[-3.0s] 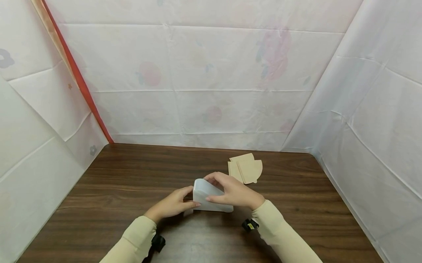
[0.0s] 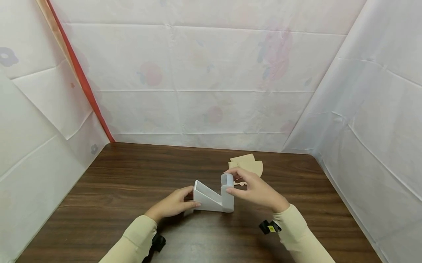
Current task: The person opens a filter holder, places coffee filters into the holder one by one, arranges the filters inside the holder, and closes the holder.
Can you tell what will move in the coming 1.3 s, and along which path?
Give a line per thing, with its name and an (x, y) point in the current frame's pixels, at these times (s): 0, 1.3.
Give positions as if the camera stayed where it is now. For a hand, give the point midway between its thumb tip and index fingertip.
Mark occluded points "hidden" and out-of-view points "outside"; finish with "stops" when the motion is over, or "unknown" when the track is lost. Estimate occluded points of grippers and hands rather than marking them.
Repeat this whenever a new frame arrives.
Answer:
right hand: (220, 184) (250, 190)

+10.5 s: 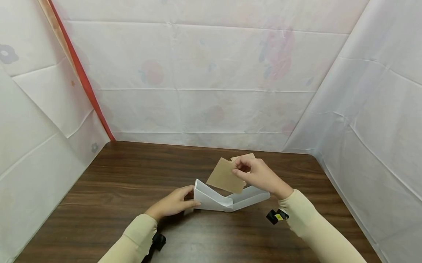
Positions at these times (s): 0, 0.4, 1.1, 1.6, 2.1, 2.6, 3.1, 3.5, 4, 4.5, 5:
brown paper coffee filter: (226, 177) (219, 185) (213, 191) stops
right hand: (227, 172) (218, 180) (209, 187) (206, 190) (205, 191) (205, 191) (204, 189) (206, 185) (215, 175) (234, 160) (243, 161)

